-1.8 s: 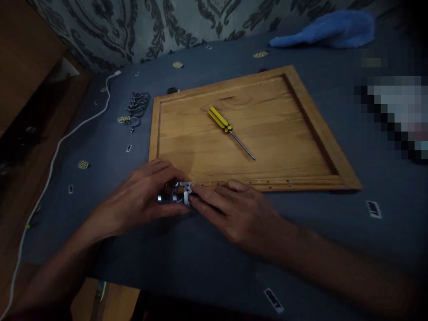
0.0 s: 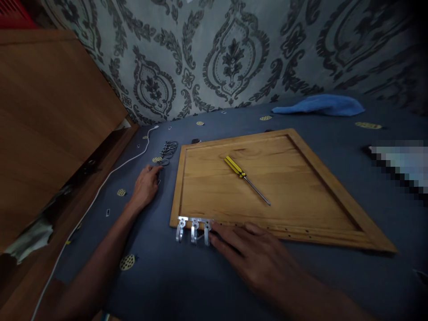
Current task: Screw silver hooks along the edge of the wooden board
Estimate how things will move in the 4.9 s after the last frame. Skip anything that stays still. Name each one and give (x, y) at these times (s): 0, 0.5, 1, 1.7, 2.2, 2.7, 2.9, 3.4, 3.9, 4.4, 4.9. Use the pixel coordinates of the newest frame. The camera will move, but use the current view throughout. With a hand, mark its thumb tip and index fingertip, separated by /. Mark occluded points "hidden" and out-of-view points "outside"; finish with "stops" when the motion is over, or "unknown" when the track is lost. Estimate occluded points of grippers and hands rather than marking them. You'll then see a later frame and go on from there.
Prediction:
small silver screw: hidden hidden (158, 182) (159, 183) hidden hidden hidden hidden hidden hidden (213, 224)
left hand: (155, 176)/(164, 169) (153, 174)/(159, 173) (159, 181)/(160, 178) (160, 179)/(159, 179) (162, 178)/(161, 179) (162, 177)/(161, 179) (162, 176)/(161, 179) (164, 177)/(164, 176) (164, 175)/(166, 177) (196, 206)/(195, 206) (208, 217)/(208, 219)
right hand: (236, 245)/(208, 237) (236, 243)/(208, 237) (228, 241)/(210, 238) (227, 242)/(211, 239) (229, 240)/(210, 236) (229, 241)/(211, 239) (226, 242)/(211, 240) (227, 241)/(210, 238) (225, 242)/(210, 238) (222, 245)/(211, 239) (222, 244)/(209, 238)

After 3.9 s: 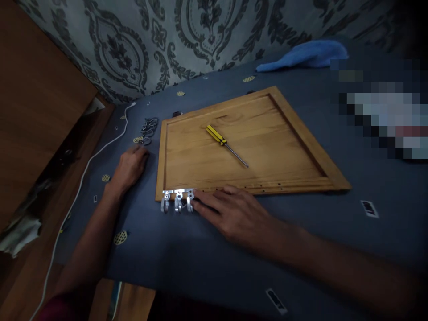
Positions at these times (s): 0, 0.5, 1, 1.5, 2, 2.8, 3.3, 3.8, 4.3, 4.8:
yellow and black screwdriver: (225, 144) (225, 144) (225, 144) (225, 144) (225, 144) (225, 144) (225, 144) (225, 144) (225, 135) (192, 150)
left hand: (147, 155)/(150, 157) (177, 177)/(178, 178) (190, 186)/(191, 188) (194, 188)/(193, 190) (197, 189)/(194, 188) (196, 200)/(191, 186) (197, 213)/(190, 195) stops
right hand: (208, 205)/(194, 205) (205, 208)/(196, 206) (205, 208)/(195, 205) (203, 208)/(194, 204) (204, 208)/(194, 204) (204, 209)/(193, 204) (204, 208)/(194, 205) (208, 199)/(191, 196) (214, 135)/(216, 132) (175, 137)/(189, 126)

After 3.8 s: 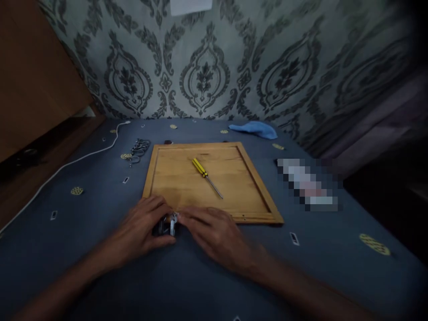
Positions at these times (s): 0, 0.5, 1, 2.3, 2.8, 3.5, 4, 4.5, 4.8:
yellow and black screwdriver: (206, 177) (206, 168) (192, 179) (177, 200) (159, 199) (158, 200) (159, 201) (169, 192) (168, 195)
right hand: (191, 222)/(176, 219) (198, 166)/(199, 164) (185, 168)/(193, 162) (173, 197)/(179, 191) (145, 204)/(162, 199) (142, 204)/(154, 196) (145, 207)/(154, 198) (146, 194)/(178, 189) (146, 194)/(178, 191)

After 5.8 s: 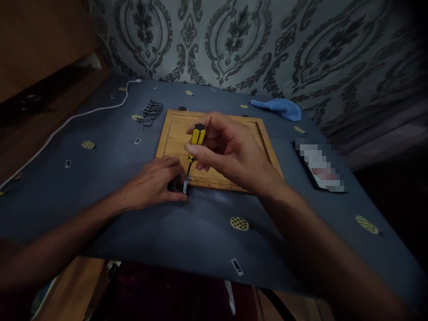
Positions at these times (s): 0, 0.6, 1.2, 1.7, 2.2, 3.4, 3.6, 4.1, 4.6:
yellow and black screwdriver: (193, 152) (201, 148) (197, 151) (200, 148) (209, 146) (210, 152) stops
left hand: (188, 195)/(181, 183) (188, 195)/(182, 182) (189, 195)/(183, 182) (189, 195)/(184, 182) (190, 194)/(183, 183) (189, 196)/(184, 181) (190, 195)/(184, 180) (191, 196)/(183, 181) (216, 141)/(206, 141)
right hand: (178, 149)/(194, 140) (182, 137)/(206, 145) (180, 142)/(204, 147) (182, 140)/(205, 144) (202, 136)/(212, 129) (190, 199)/(183, 183) (191, 199)/(182, 183) stops

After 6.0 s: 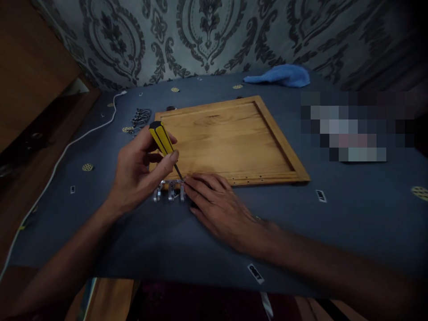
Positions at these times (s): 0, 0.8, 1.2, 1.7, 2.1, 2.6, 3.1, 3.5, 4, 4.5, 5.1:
left hand: (179, 152)/(175, 143) (186, 157)/(182, 149) (189, 162)/(172, 115) (181, 157)/(181, 118) (180, 158)/(179, 117) (182, 156)/(179, 117) (183, 155)/(178, 116) (183, 156)/(178, 116) (185, 157)/(181, 119) (182, 156)/(181, 120) (182, 157)/(183, 116)

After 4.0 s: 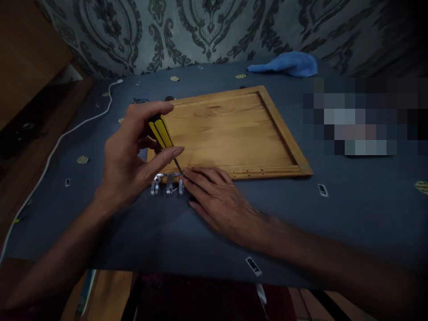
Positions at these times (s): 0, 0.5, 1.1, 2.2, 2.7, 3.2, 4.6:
yellow and black screwdriver: (169, 148) (169, 147) (169, 145) (172, 147) (162, 140) (143, 137) (149, 179)
left hand: (184, 147)/(180, 104) (181, 146)/(179, 105) (181, 147)/(182, 100) (178, 149)/(184, 109) (174, 139)/(173, 92) (183, 186)/(189, 161) (168, 193)/(166, 179)

